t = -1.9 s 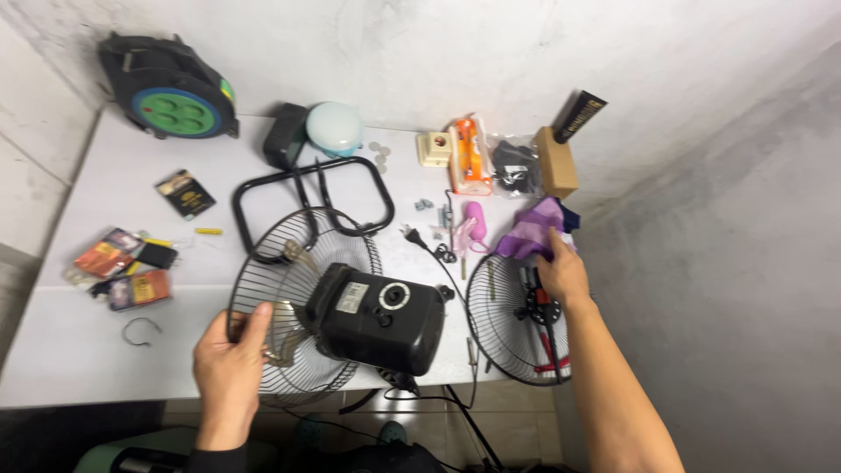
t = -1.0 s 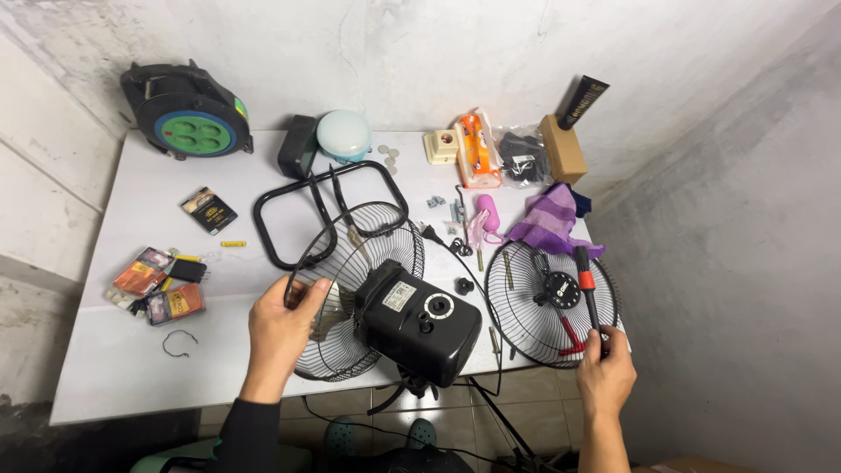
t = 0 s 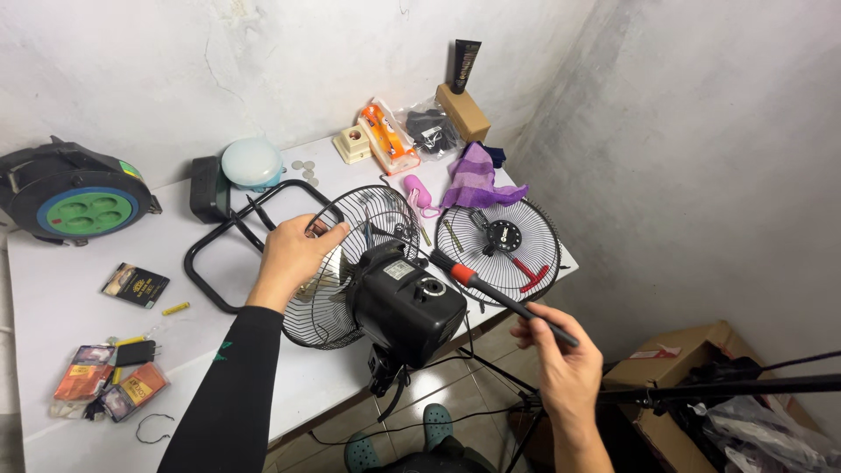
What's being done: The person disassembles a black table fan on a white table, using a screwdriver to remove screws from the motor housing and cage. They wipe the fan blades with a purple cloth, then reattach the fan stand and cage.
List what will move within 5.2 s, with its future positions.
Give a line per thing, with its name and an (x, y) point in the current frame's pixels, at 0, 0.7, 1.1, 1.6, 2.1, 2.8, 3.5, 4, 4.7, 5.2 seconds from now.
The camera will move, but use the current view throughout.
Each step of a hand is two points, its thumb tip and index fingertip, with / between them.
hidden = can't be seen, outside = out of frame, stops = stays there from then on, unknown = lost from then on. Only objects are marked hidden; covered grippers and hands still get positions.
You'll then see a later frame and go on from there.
black brush with red collar: (497, 294) (434, 284) (439, 285) (421, 291) (449, 299) (448, 296) (443, 302) (423, 298) (470, 289) (447, 285)
left hand: (345, 228)/(327, 245) (330, 235)/(313, 251) (335, 238)/(318, 250) (329, 241)/(312, 255) (331, 243)/(313, 257) (331, 244)/(314, 259) (327, 246)/(312, 256) (333, 248)/(316, 263) stops
right hand: (537, 321)/(531, 306) (458, 301)/(455, 285) (472, 296)/(465, 283) (460, 295)/(445, 287) (487, 308)/(475, 296) (475, 308)/(468, 297) (482, 307)/(468, 298) (444, 315)/(438, 301) (508, 300)/(497, 291) (475, 299)/(465, 287)

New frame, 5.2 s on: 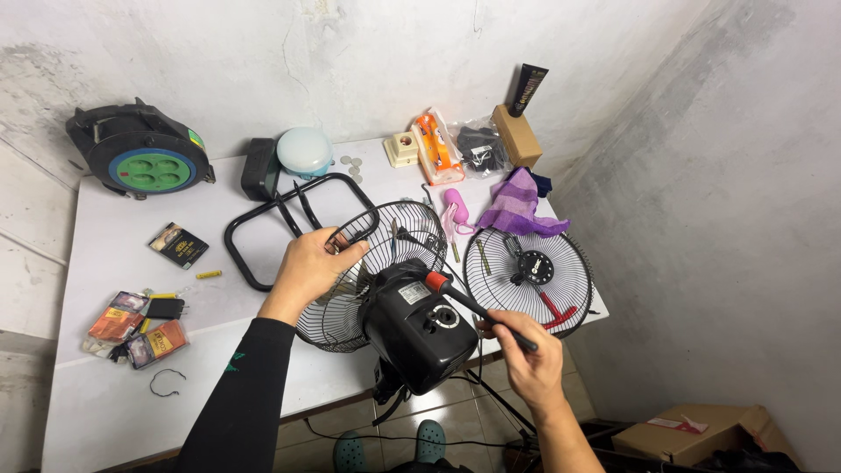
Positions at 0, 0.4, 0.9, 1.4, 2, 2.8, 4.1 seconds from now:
left hand: (366, 245)/(351, 255) (366, 246)/(348, 259) (367, 247)/(348, 258) (369, 248)/(348, 256) (384, 249)/(359, 254) stops
right hand: (499, 326)/(491, 312) (470, 337)/(475, 324) (487, 331)/(485, 318) (462, 332)/(465, 317) (473, 311)/(477, 304) (475, 335)/(477, 319) (461, 328)/(467, 314)

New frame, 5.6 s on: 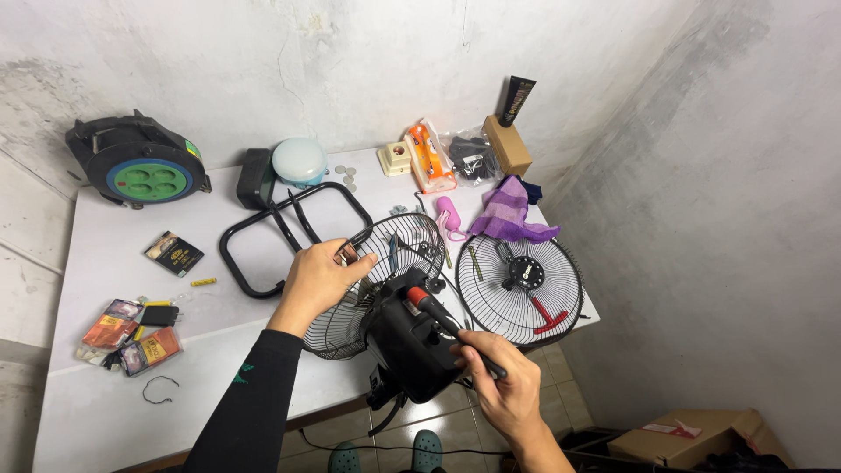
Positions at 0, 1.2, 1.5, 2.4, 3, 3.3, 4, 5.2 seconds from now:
black fan head with motor and rear cage: (393, 300) (398, 301) (396, 301) (399, 299) (381, 293) (366, 306) (350, 351) (366, 339)
black brush with red collar: (448, 325) (468, 319) (469, 310) (457, 306) (493, 307) (505, 322) (483, 336) (466, 289)
left hand: (375, 260)/(352, 271) (378, 260)/(355, 269) (375, 260)/(354, 269) (387, 259)/(361, 267) (347, 251)/(328, 265) (314, 273)/(305, 279) (274, 337)/(268, 333) (280, 351)/(279, 342)
right hand: (467, 347)/(464, 332) (518, 323)/(502, 318) (507, 321)/(494, 311) (454, 318)/(462, 313) (514, 318)/(511, 312) (541, 336)/(530, 326) (487, 303)/(480, 306) (427, 269)/(429, 256)

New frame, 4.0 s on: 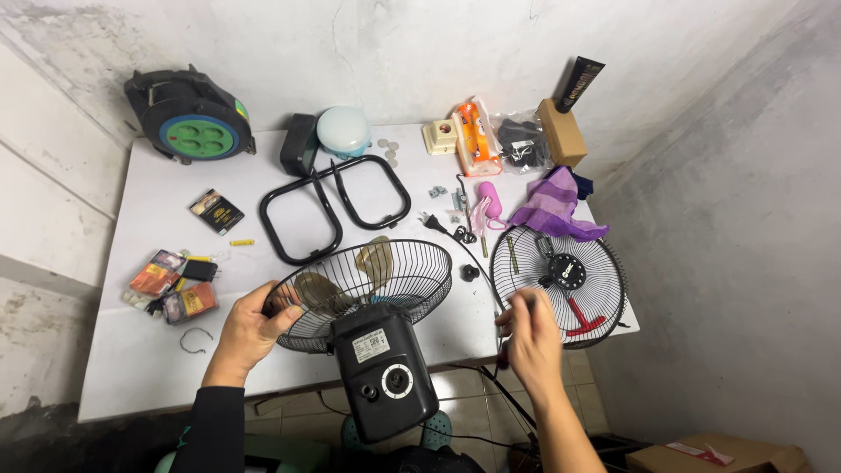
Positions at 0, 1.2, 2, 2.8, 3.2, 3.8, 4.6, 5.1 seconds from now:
black fan head with motor and rear cage: (373, 331) (390, 323) (407, 318) (419, 327) (418, 330) (424, 330) (424, 334) (425, 327)
black brush with red collar: (510, 335) (497, 284) (466, 248) (483, 271) (481, 282) (510, 333) (484, 363) (444, 400)
left hand: (301, 309)/(296, 304) (306, 323)/(305, 314) (329, 334)/(332, 318) (337, 345)/(328, 313) (370, 325)/(359, 316) (376, 329)/(366, 328) (376, 334)/(366, 336) (374, 327)/(364, 330)
right hand: (518, 302)/(510, 304) (460, 259)/(462, 245) (432, 274)/(447, 239) (450, 294)/(461, 259) (448, 307)/(458, 270) (505, 336)/(506, 316) (499, 378)/(494, 362) (460, 423)/(457, 402)

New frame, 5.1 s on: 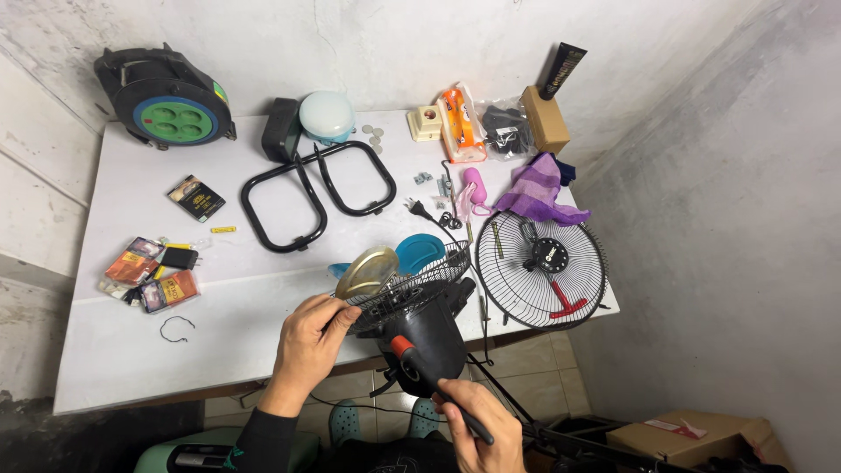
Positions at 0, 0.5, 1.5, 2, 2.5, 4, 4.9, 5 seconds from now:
black fan head with motor and rear cage: (411, 309) (414, 309) (417, 289) (407, 283) (411, 273) (411, 253) (411, 233) (409, 232)
black brush with red collar: (431, 380) (493, 347) (389, 361) (493, 382) (506, 347) (477, 285) (418, 342) (412, 341)
left hand: (359, 309)/(349, 313) (361, 295)/(350, 303) (370, 257)/(353, 276) (371, 240)/(351, 270) (408, 194)/(395, 229) (424, 148)/(406, 171) (409, 125)/(394, 147) (406, 123)/(393, 147)
right hand: (447, 402)/(444, 382) (510, 362)/(504, 347) (387, 398)/(392, 376) (499, 362)/(484, 365) (487, 342)/(502, 324) (498, 292)/(490, 281) (422, 391)/(432, 375) (412, 387)/(422, 369)

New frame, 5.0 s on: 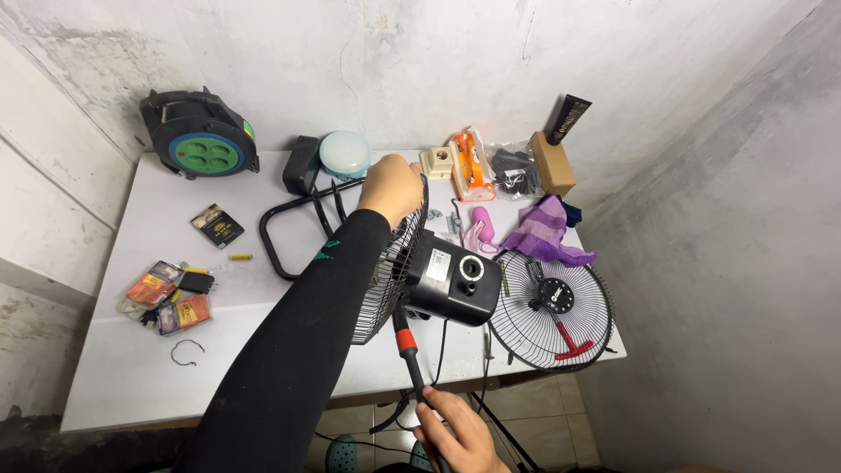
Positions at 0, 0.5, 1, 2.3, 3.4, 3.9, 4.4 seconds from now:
black fan head with motor and rear cage: (418, 267) (415, 264) (413, 262) (410, 263) (384, 266) (369, 262) (370, 279)
black brush with red collar: (415, 374) (412, 361) (403, 367) (507, 374) hidden hidden hidden
left hand: (419, 165)/(406, 186) (416, 161)/(407, 188) (410, 159)/(406, 182) (407, 160)/(401, 188) (354, 250)/(337, 226) (319, 272)/(336, 276) (301, 305)/(321, 299)
right hand: (413, 422)/(424, 404) (410, 406)/(414, 391) (404, 417)/(404, 398) (534, 351)/(519, 355) (439, 313)/(452, 233) (429, 299)/(434, 226) (438, 291)/(427, 222)

